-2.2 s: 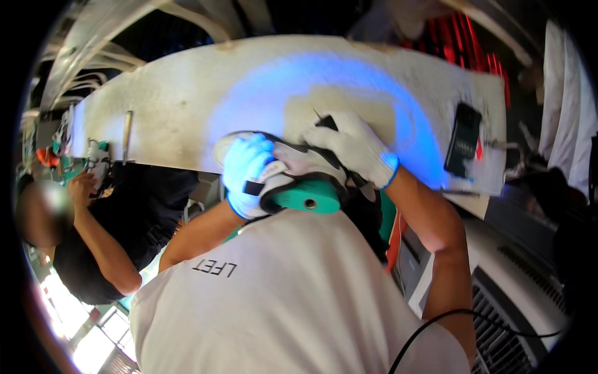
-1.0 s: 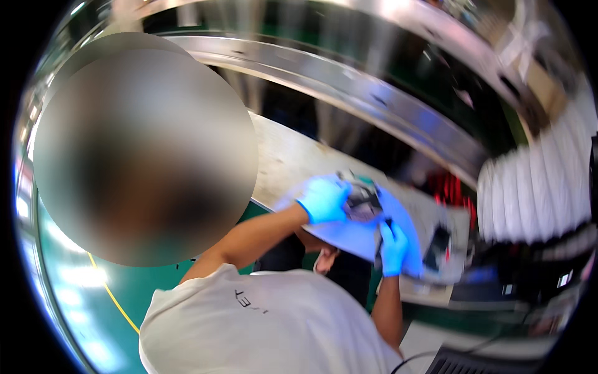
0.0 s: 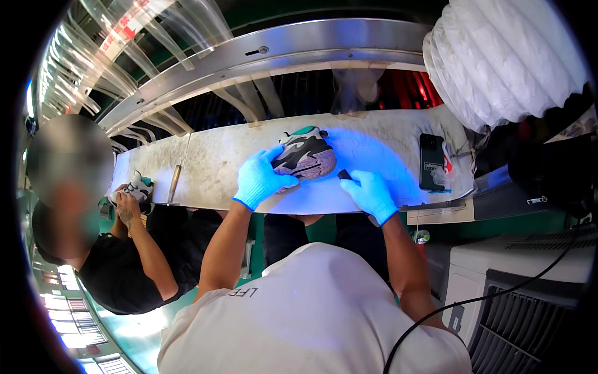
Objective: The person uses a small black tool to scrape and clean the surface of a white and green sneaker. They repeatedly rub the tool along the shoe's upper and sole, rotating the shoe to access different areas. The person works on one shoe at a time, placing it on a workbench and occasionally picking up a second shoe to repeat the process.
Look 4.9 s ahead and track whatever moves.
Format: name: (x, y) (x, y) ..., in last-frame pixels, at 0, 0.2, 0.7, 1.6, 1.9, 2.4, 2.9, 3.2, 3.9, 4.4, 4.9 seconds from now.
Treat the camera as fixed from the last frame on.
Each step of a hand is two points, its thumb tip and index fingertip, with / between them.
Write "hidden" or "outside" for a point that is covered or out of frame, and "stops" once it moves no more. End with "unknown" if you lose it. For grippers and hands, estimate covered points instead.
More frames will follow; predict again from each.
white and grey sneaker with pink sole: (305, 156) (302, 157) (283, 178) (311, 179) (286, 185) (236, 141) outside hidden hidden hidden hidden
black-handled scraper tool: (348, 180) (373, 161) (362, 169) stops
left hand: (296, 181)/(281, 147) (291, 183)/(277, 148) (291, 210)/(275, 185) (339, 231)/(329, 216) (292, 223)/(270, 194) (208, 189)/(207, 154) outside outside (277, 136)/(273, 136) (278, 147)/(274, 140) (283, 146)/(277, 144)
right hand: (341, 182)/(349, 180) (364, 158)/(372, 158) (364, 168)/(379, 149) (325, 231)/(322, 209) (386, 161)/(388, 149) (383, 164)/(391, 155) (370, 173)/(380, 163) (363, 170)/(373, 159) (409, 133)/(411, 125) (454, 62)/(460, 61) (459, 65)/(464, 65)

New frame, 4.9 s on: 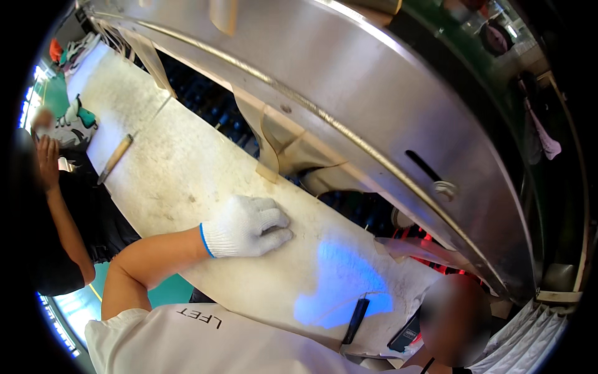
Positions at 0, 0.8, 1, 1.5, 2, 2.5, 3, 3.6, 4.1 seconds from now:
white sneaker upper on green last: hidden hidden hidden (391, 310) (311, 278) (307, 290) stops
left hand: (287, 235)/(281, 229) (285, 227)/(275, 218) (291, 225)/(283, 214) (311, 270)/(316, 231) (318, 293)/(315, 238) (535, 143)/(541, 128) (506, 123)/(513, 118) (511, 131)/(518, 128) (476, 324)/(492, 337)
right hand: (492, 231)/(494, 233) (479, 221)/(480, 224) (470, 226)/(467, 228) (389, 312)/(380, 307) (342, 311)/(374, 297) (330, 313)/(343, 301) (330, 298)/(343, 289) (348, 303)/(360, 298) (352, 304)/(364, 297)

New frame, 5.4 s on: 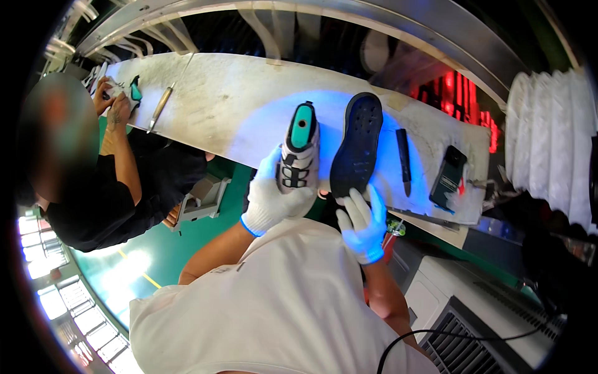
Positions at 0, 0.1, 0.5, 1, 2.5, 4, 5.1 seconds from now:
white sneaker upper on green last: (300, 154) (299, 156) (296, 158) (300, 158) (331, 180) (337, 169) (317, 153)
black sole with pink tread: (356, 146) (348, 150) (348, 152) (351, 149) (335, 227) (311, 215) (307, 192)
left hand: (309, 188)/(288, 148) (308, 189)/(282, 150) (294, 214)/(294, 192) (292, 198)/(297, 187) (339, 239)/(310, 228) (319, 238)/(320, 200) (300, 193)/(298, 157)
right hand: (342, 212)/(348, 199) (345, 217)/(352, 201) (351, 199)/(366, 179) (353, 195)/(364, 177) (344, 227)/(355, 225) (301, 224)/(341, 186) (288, 199)/(327, 176)

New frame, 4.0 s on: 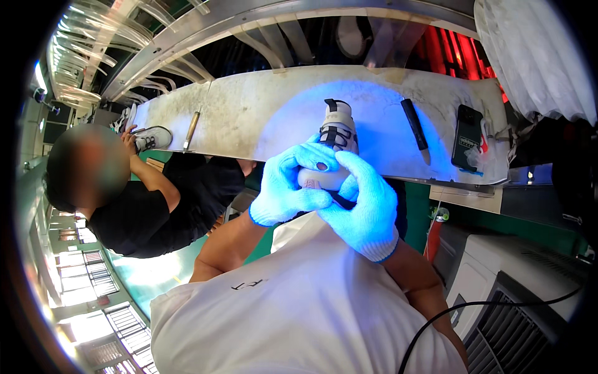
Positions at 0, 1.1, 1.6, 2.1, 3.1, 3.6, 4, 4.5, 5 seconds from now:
white sneaker upper on green last: (334, 140) (322, 135) (323, 129) (321, 122) (318, 114) (323, 112) (316, 115) (310, 149) (312, 144)
black sole with pink tread: (317, 185) (316, 170) (313, 164) (308, 153) (304, 138) (317, 142) (287, 140) (302, 177) (301, 171)
left hand: (327, 207)/(324, 171) (304, 168)/(301, 139) (299, 163)/(296, 137) (299, 151)/(294, 123) (292, 143)/(292, 111) (313, 144)/(308, 103) (316, 145)/(303, 130) (301, 187)/(293, 151) (286, 181)/(289, 144)
right hand: (311, 197)/(338, 153) (304, 182)/(333, 153) (304, 174)/(327, 145) (298, 169)/(326, 129) (299, 157)/(324, 116) (301, 152)/(328, 118) (295, 160)/(317, 125) (305, 194)/(330, 156) (306, 184)/(334, 149)

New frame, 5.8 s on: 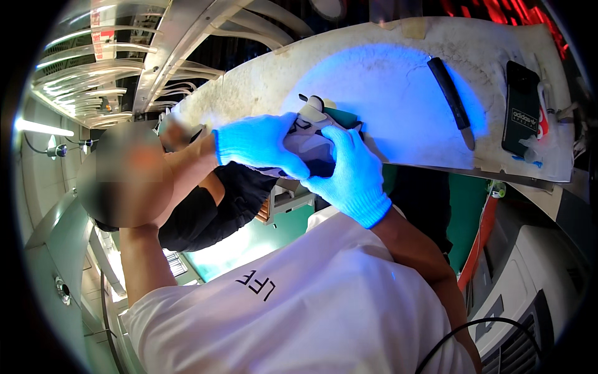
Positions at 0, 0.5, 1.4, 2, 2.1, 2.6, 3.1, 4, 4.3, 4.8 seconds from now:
white sneaker upper on green last: (315, 132) (315, 121) (380, 121) (306, 179) (290, 179) (317, 174) (364, 182) (347, 173) (345, 176) (329, 155)
black sole with pink tread: (313, 168) (298, 161) (408, 153) (304, 212) (287, 218) (304, 179) (339, 202) (347, 249) (336, 206) (309, 218)
left hand: (304, 176)/(297, 129) (330, 147)/(304, 136) (373, 213)/(367, 182) (328, 235)/(319, 199) (314, 236)/(297, 211) (312, 237)/(310, 224) (364, 272)/(367, 249) (360, 263)/(346, 232) (345, 231)/(333, 180) (319, 236)/(314, 210)
right hand: (307, 179)/(324, 130) (310, 169)/(324, 112) (400, 193)/(422, 166) (276, 230)/(289, 182) (263, 230)/(271, 184) (295, 242)/(311, 203) (346, 267)/(355, 228) (346, 258)/(354, 211) (339, 241)/(345, 195) (308, 227)/(297, 188)

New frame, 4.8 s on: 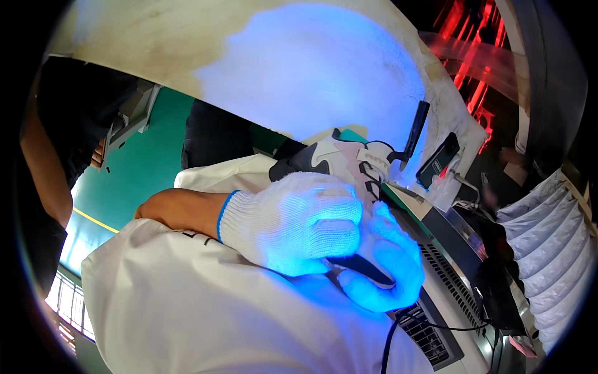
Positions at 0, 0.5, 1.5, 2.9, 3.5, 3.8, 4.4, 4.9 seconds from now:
white sneaker upper on green last: (352, 173) (361, 159) (351, 119) (348, 116) (353, 113) (356, 121) (357, 72) (449, 168)
black sole with pink tread: (342, 257) (316, 166) (325, 149) (340, 156) (340, 154) (321, 147) (375, 120) (410, 191)
left hand: (335, 266)/(336, 243) (367, 244)/(393, 218) (288, 162)/(316, 113) (314, 148)/(335, 127) (315, 157)/(332, 131) (346, 126)/(358, 102) (332, 144)/(387, 85) (396, 198)/(436, 136)
right hand: (331, 263)/(369, 242) (350, 211)/(380, 187) (331, 169)/(371, 133) (329, 169)/(366, 161) (335, 160)/(373, 103) (365, 136)/(386, 108) (422, 92)/(393, 75) (441, 216)/(483, 135)

